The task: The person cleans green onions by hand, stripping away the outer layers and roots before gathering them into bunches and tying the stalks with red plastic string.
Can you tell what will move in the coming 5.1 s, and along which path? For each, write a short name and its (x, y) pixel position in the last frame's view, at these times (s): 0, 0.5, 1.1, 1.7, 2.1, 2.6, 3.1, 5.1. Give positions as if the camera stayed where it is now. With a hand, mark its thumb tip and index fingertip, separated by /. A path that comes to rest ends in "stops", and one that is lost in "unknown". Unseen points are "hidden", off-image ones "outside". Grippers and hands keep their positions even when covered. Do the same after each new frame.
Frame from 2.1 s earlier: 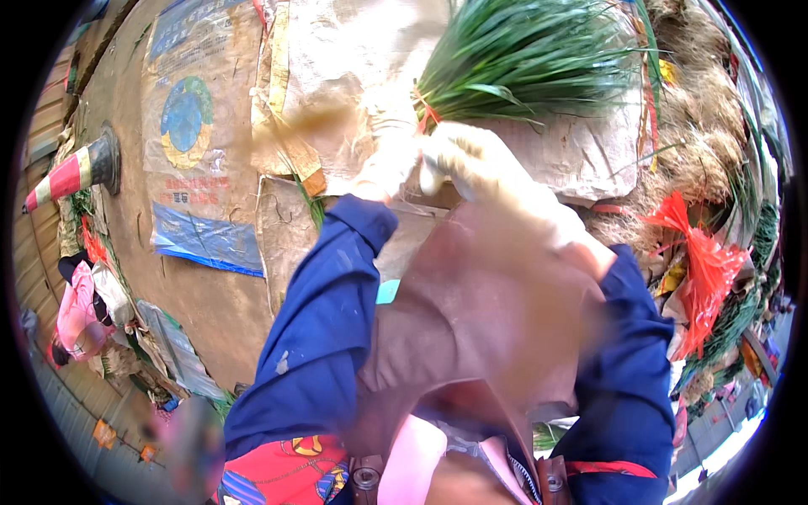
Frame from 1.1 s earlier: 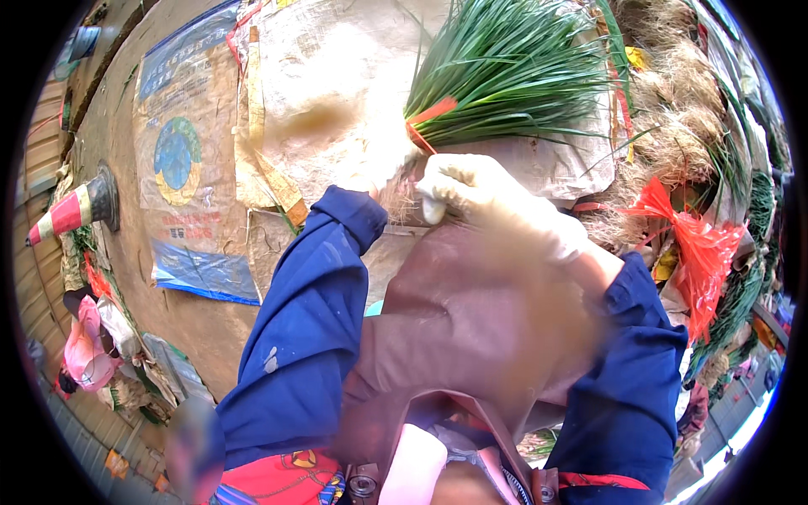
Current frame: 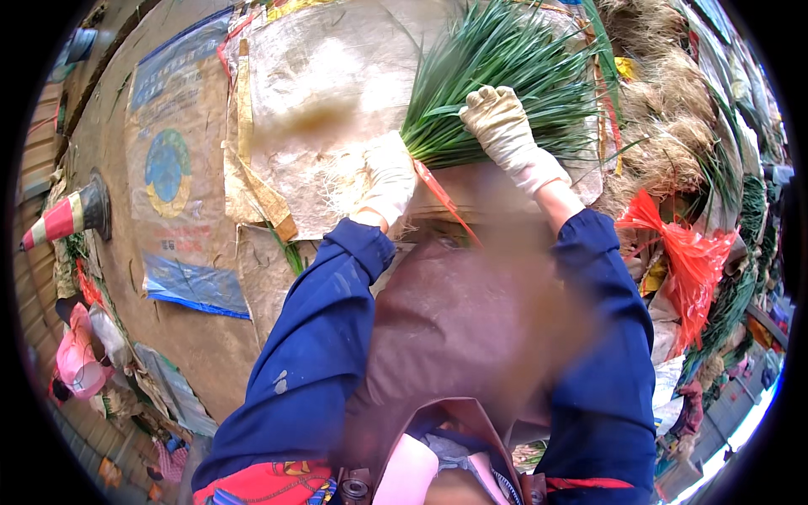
large tied bunch of green onions: (457, 111) (454, 115) (469, 110) (472, 124) (479, 124) (472, 125) (472, 120) (470, 117)
single red plastic string: (433, 186) (434, 187) (437, 189) (443, 199) (447, 204) (445, 204) (444, 204) hidden
left hand: (410, 150)/(400, 145) (409, 153)/(399, 145) (412, 155)/(402, 144) (425, 168)/(425, 131) (425, 180)/(441, 141) (423, 175)/(440, 144) (425, 183)/(437, 140) (433, 177)/(438, 139)
right hand: (476, 114)/(476, 112) (464, 108)/(462, 83) (434, 127)/(441, 133) (478, 63)/(489, 59) (497, 94)/(505, 87) (474, 109)/(473, 110) (467, 117)/(469, 116) (547, 38)/(541, 29)

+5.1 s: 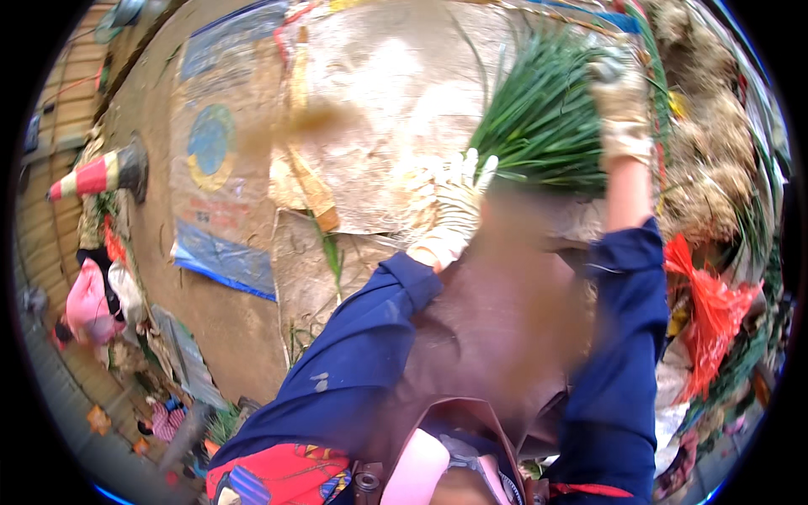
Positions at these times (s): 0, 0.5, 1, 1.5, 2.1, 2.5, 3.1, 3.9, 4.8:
large tied bunch of green onions: (524, 136) (524, 141) (310, 150) (182, 268) (185, 284) (199, 209) (258, 139) (288, 124) (277, 88)
single red plastic string: hidden (510, 197) (313, 207) (206, 309) (210, 345) (220, 271) (271, 176) (322, 143) (300, 107)
worn off-white woven sack: (417, 114) (417, 114) (417, 114) (441, 107) (398, 114) (380, 132) (433, 115) (439, 85) (439, 85)
left hand: (481, 191)/(490, 154) (480, 177)/(467, 130) (312, 238)/(322, 254) (225, 318)/(238, 321) (238, 353)/(252, 335) (230, 277)/(244, 277) (277, 185)/(269, 172) (300, 166)/(290, 156) (434, 338)/(456, 290)
right hand: (607, 67)/(601, 57) (652, 250)/(644, 242) (597, 301)/(594, 298) (313, 153)/(328, 151) (240, 144)/(247, 137) (349, 144)/(351, 124) (555, 68)/(558, 65) (586, 135)/(595, 104) (574, 432)/(578, 428)

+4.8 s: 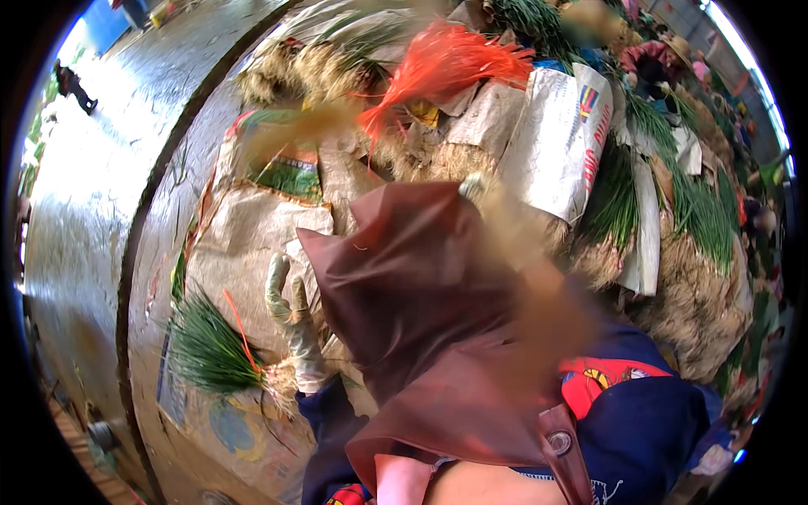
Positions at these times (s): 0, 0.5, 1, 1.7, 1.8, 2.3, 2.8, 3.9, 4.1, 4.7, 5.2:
bundle of red plastic strings: (444, 66) (444, 66) (464, 67) (421, 62) (363, 54) (298, 139) (265, 89) (420, 53) stops
white sack with red lettering: (562, 141) (562, 141) (562, 141) (562, 141) (562, 141) (562, 141) (562, 141) (643, 176) (659, 202) (661, 163) (655, 177)
beige and yellow woven sack: (486, 120) (486, 120) (486, 120) (486, 120) (486, 120) (486, 120) (486, 120) (486, 120) (486, 120) (538, 108) (521, 91)
left hand: (305, 277)/(283, 258) (417, 202)/(413, 175) (414, 143)/(404, 107) (353, 59)/(359, 70) (297, 36)/(309, 42) (269, 85)/(279, 84) outside (499, 123)/(495, 107) (571, 176)/(554, 149) (528, 108)/(528, 105) (474, 103)/(482, 99)
right hand: (470, 191)/(472, 189) (504, 163)/(502, 155) (421, 99)/(409, 94) (535, 237)/(547, 217) (550, 299)/(559, 284) (557, 282)/(564, 265) (538, 244)/(545, 225) (631, 230)/(632, 232) (623, 239)/(621, 241) (669, 198)/(670, 195) (682, 211)/(683, 208)

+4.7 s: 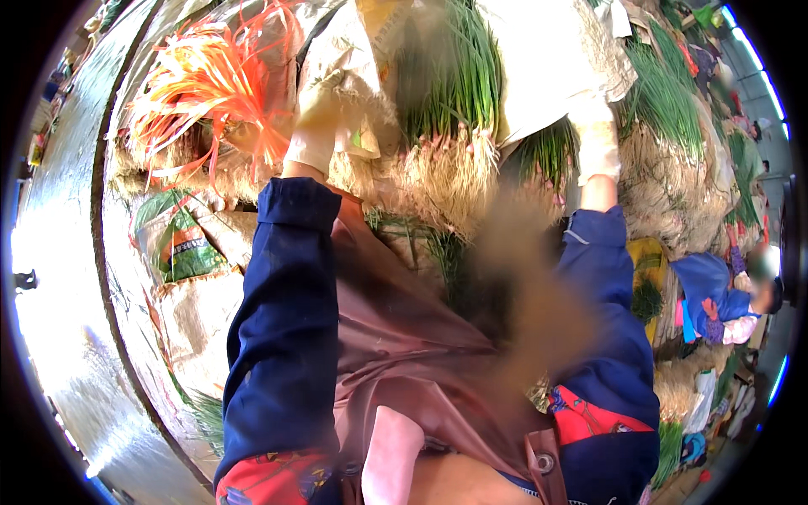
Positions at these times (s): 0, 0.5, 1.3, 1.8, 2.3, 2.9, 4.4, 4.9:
white sack with red lettering: (555, 63) (553, 81) (607, 140) stops
beige and yellow woven sack: (353, 69) (330, 55) (348, 59) stops
loose heap of green onions: (452, 107) (452, 107) (447, 96) (467, 100) (530, 102) (531, 115) (525, 118) (525, 118)
small handful of green onions: hidden hidden hidden hidden hidden hidden (524, 188) (542, 213)
left hand: (343, 75)/(344, 69) (282, 107)/(290, 94) (432, 129)/(389, 122) (444, 122)/(451, 134) (478, 119)/(472, 117) (427, 121)/(420, 113) (510, 196)/(517, 199) (533, 236)/(541, 241)
right hand: (583, 101)/(583, 95) (606, 112)/(606, 105) (470, 131)/(498, 128) (459, 122)/(453, 128) (558, 132)/(576, 122) (499, 147)/(510, 118) (533, 196)/(527, 196) (531, 221)/(520, 234)

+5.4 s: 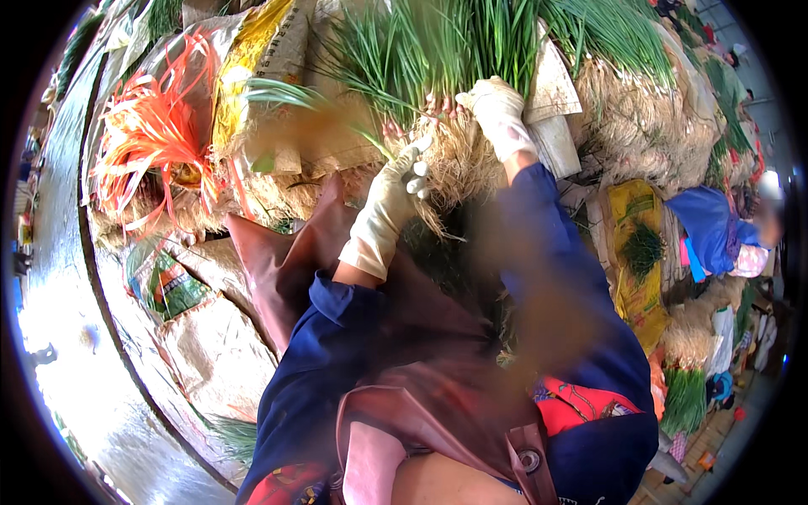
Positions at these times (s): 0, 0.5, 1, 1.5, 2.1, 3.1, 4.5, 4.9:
small handful of green onions: (376, 145) (417, 160) (408, 174) (363, 156) (401, 156) (410, 167) (354, 162) (372, 158)
left hand: (411, 149)/(426, 143) (453, 175)/(458, 174) (426, 202)/(442, 205) (391, 153)/(411, 148) (443, 162)/(450, 158) (434, 175)/(447, 178) (393, 160)/(398, 156) (408, 166)/(413, 163)
right hand: (462, 99)/(476, 103) (455, 150)/(447, 154) (502, 227)/(509, 228) (476, 112)/(489, 114) (467, 136)/(477, 136) (450, 142)/(439, 148) (473, 92)/(471, 97) (468, 102)/(471, 114)

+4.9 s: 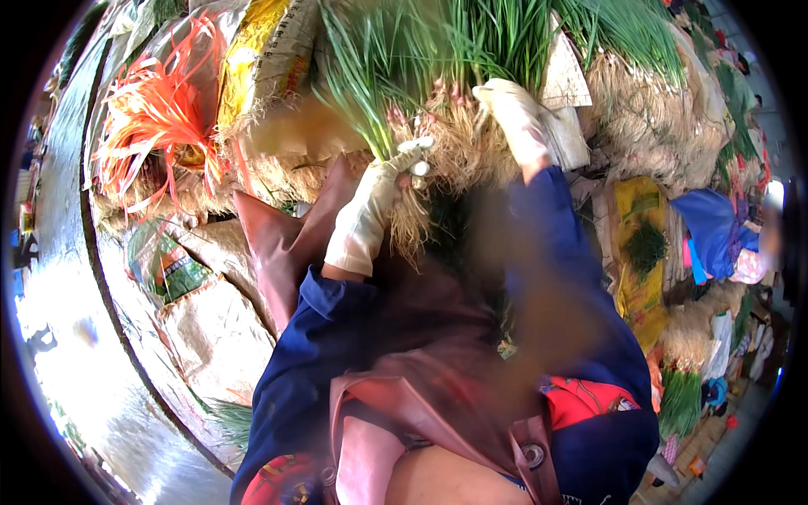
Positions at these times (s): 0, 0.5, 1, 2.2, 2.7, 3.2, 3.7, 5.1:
small handful of green onions: (380, 141) (405, 154) (397, 158) (377, 151) (407, 148) (414, 159) (332, 112) (403, 143)
left hand: (417, 151)/(422, 148) (443, 164)/(440, 172) (418, 168)/(435, 169) (406, 165)/(414, 147) (448, 154)/(454, 152) (447, 175)/(446, 176) (338, 129)/(350, 123) (441, 149)/(451, 146)
right hand: (479, 90)/(482, 102) (436, 130)/(435, 140) (476, 212)/(477, 203) (520, 49)/(508, 55) (499, 113)/(492, 112) (453, 134)/(468, 138) (529, 153)/(531, 160) (492, 140)/(501, 126)

